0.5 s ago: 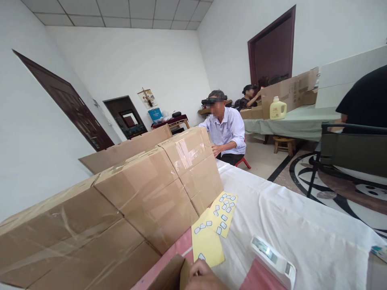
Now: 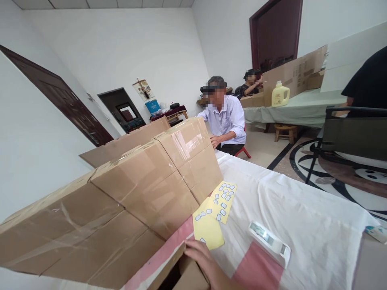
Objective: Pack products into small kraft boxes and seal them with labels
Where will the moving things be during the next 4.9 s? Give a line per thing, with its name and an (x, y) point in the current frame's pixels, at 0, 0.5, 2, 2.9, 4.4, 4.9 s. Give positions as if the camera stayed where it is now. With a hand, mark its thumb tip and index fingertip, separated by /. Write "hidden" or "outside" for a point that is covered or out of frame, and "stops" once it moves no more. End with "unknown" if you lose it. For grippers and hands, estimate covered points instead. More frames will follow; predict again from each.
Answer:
small kraft cardboard box: (180, 272) outside outside stops
white tape dispenser: (270, 243) (270, 243) (267, 245) (268, 243) (263, 236) (262, 232)
right hand: outside/(184, 253) outside/(212, 276) (276, 245)/(270, 237) (275, 247)/(269, 239) (272, 245)/(271, 236) unknown

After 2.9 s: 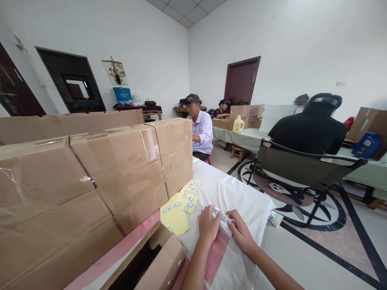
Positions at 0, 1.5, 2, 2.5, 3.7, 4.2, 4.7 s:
left hand: (219, 213)/(217, 209) (218, 213)/(217, 208) (219, 215)/(217, 209) (218, 213)/(217, 208) (232, 233)/(221, 207) (231, 231)/(220, 206) (231, 230)/(222, 206)

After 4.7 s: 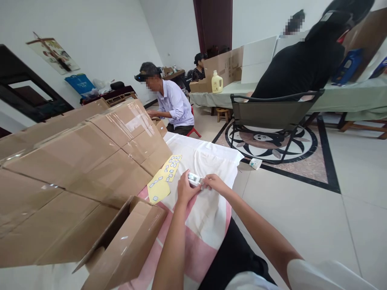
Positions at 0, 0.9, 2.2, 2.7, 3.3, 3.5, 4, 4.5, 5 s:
right hand: (203, 180)/(205, 184) (201, 179)/(207, 186) (206, 183)/(209, 187) (210, 188)/(209, 187) (209, 187)/(207, 186) (208, 187)/(209, 188) (210, 187)/(215, 191) (208, 177)/(207, 177) (203, 179)/(206, 181)

